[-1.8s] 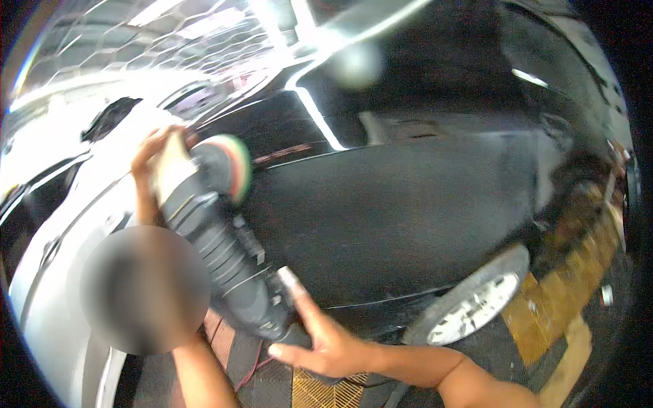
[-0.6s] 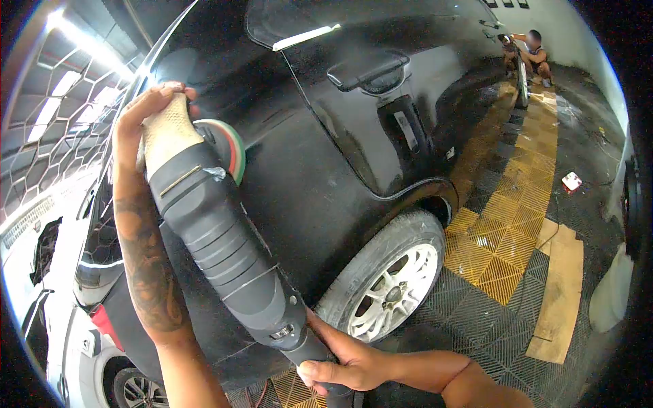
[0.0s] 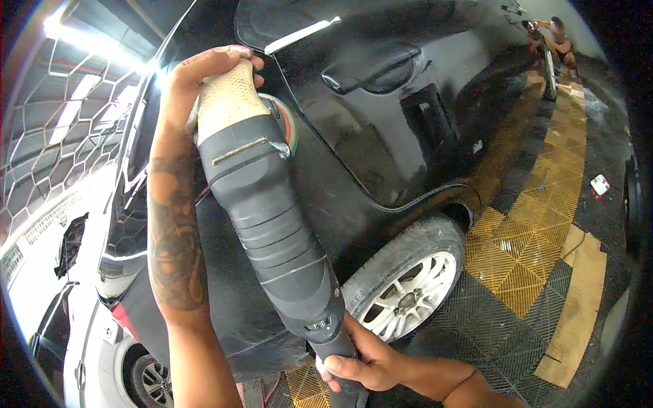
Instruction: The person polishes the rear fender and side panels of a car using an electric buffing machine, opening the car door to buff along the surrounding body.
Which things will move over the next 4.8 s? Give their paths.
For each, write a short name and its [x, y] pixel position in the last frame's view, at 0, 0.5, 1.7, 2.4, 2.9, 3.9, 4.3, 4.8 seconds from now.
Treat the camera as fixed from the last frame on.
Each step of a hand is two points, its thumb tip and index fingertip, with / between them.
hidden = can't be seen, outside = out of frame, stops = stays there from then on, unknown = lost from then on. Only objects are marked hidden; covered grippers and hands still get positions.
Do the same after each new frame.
electric buffing machine: [270, 224] [266, 227] [255, 230] [207, 267] [169, 295] [226, 271] [153, 315] [127, 337]
left hand: [225, 52]/[246, 51] [227, 57]/[248, 55] [223, 57]/[241, 59] [161, 110]/[180, 104] [109, 174]/[126, 160] [155, 120]/[174, 112] [88, 215]/[100, 197] [72, 271]/[80, 256]
right hand: [323, 367]/[320, 299] [324, 371]/[308, 327] [315, 383]/[306, 315] [283, 393]/[281, 329] [260, 398]/[249, 349] [298, 356]/[299, 321] [226, 395]/[218, 329] [186, 403]/[168, 341]

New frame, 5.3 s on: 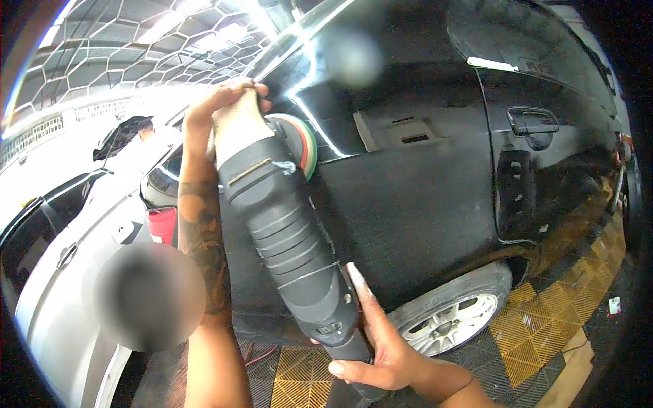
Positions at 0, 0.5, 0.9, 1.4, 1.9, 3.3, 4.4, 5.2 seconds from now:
electric buffing machine: [283, 233] [433, 198] [436, 196] [243, 227] [238, 223] [231, 231] [471, 166] [238, 207]
left hand: [229, 88]/[253, 84] [385, 49]/[393, 44] [404, 45]/[411, 42] [204, 97]/[226, 86] [198, 95]/[219, 85] [187, 108]/[208, 90] [432, 15]/[439, 17] [194, 77]/[219, 65]
right hand: [333, 368]/[351, 275] [456, 346]/[465, 255] [452, 343]/[457, 272] [282, 352]/[312, 264] [281, 351]/[307, 263] [269, 352]/[295, 260] [495, 303]/[487, 225] [271, 336]/[302, 233]

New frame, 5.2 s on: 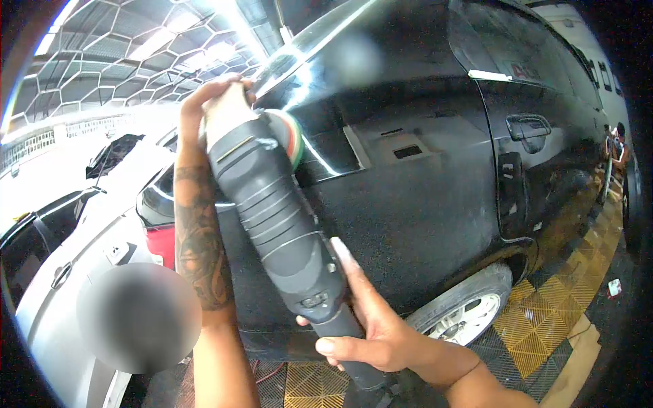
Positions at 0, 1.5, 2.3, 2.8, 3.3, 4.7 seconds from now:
electric buffing machine: [273, 219] [490, 161] [328, 186] [505, 161] [429, 199] [411, 122]
left hand: [216, 87]/[240, 77] [442, 35]/[445, 32] [260, 48]/[279, 47] [463, 45]/[467, 39] [382, 42]/[390, 37] [340, 27]/[347, 25]
right hand: [322, 346]/[340, 242] [543, 259]/[517, 194] [399, 320]/[388, 210] [552, 262]/[523, 219] [470, 342]/[471, 240] [485, 292]/[467, 189]

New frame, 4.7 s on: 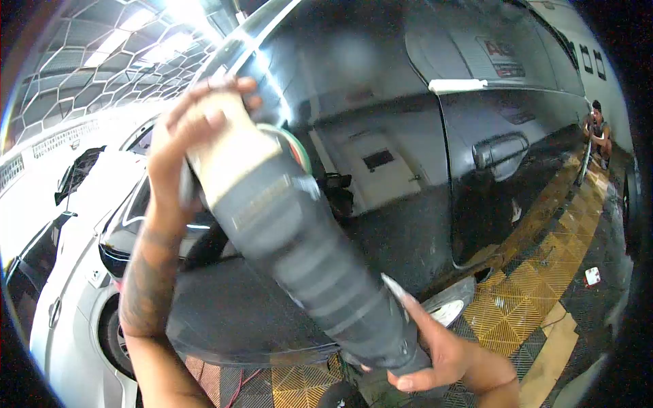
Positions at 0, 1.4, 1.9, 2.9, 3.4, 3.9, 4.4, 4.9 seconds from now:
electric buffing machine: [301, 245] [120, 265] [297, 161] [374, 117] [223, 173] [386, 12] [218, 173] [233, 217]
left hand: [213, 108]/[238, 80] [91, 201]/[95, 192] [240, 36]/[248, 23] outside [172, 76]/[186, 71] outside [160, 82]/[173, 72] [176, 106]/[188, 105]
right hand: [384, 381]/[387, 274] [169, 359]/[190, 348] [347, 331]/[374, 318] [394, 298]/[414, 284] [319, 304]/[338, 281] [442, 149]/[450, 149] [316, 316]/[340, 284] [348, 347]/[365, 317]

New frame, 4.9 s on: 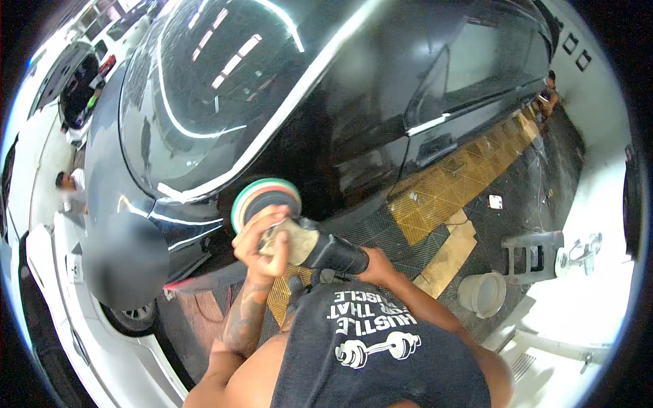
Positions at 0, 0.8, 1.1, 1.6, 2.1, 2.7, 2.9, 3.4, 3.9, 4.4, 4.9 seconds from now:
electric buffing machine: [306, 245] [323, 238] [359, 224] [326, 248] [253, 283] [393, 218] [371, 231] [243, 281] [335, 254] [401, 206] [392, 211]
left hand: [284, 230]/[281, 216] [315, 233]/[316, 217] [365, 213]/[369, 190] [334, 235]/[338, 224] [230, 284]/[229, 274] [424, 190]/[423, 179] [398, 207]/[400, 196] [227, 288]/[229, 276] [359, 241]/[364, 232] [440, 176]/[441, 168] [430, 178]/[430, 169]
right hand: [352, 272]/[354, 255] [353, 273]/[354, 257] [365, 272]/[371, 258] [331, 294]/[337, 279] [300, 310]/[301, 293] [367, 274]/[368, 261] [350, 282]/[352, 268] [284, 305]/[286, 294] [322, 296]/[335, 272] [369, 266]/[370, 250] [372, 270]/[373, 254]

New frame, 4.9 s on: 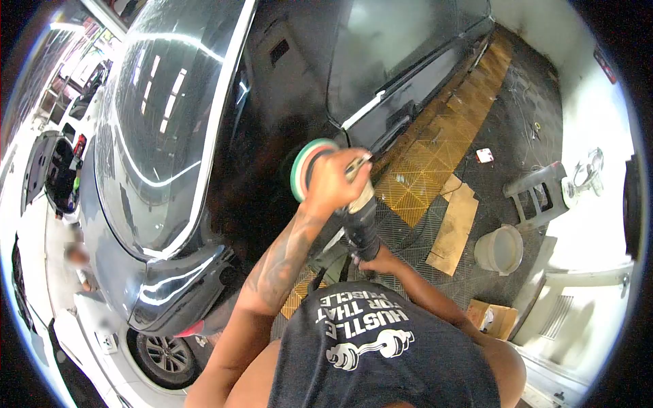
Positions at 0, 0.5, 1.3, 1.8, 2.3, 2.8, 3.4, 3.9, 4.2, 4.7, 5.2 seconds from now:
electric buffing machine: [352, 209] [356, 204] [314, 243] [261, 285] [315, 226] [290, 274] [314, 243] [343, 212] [366, 190] [365, 192] [357, 194]
black car door: [403, 76] [403, 76] [403, 76] [403, 76] [403, 81] [418, 101] [504, 157] [513, 151] stops
left hand: [367, 166]/[365, 156] [370, 169]/[368, 157] [302, 305]/[296, 283] [294, 316]/[287, 293] [343, 268]/[335, 241] [321, 305]/[312, 287] [336, 282]/[331, 256] [365, 253]/[362, 230] [386, 234]/[385, 220] [387, 235]/[386, 220] [377, 241]/[375, 223]
right hand: [359, 269]/[356, 253] [358, 267]/[355, 250] [328, 299]/[332, 275] [311, 319]/[307, 295] [390, 128]/[390, 139] [410, 142]/[409, 144] [533, 212]/[530, 208] [357, 285]/[363, 268] [367, 263]/[369, 260] [368, 268]/[371, 267] [358, 269]/[361, 266]

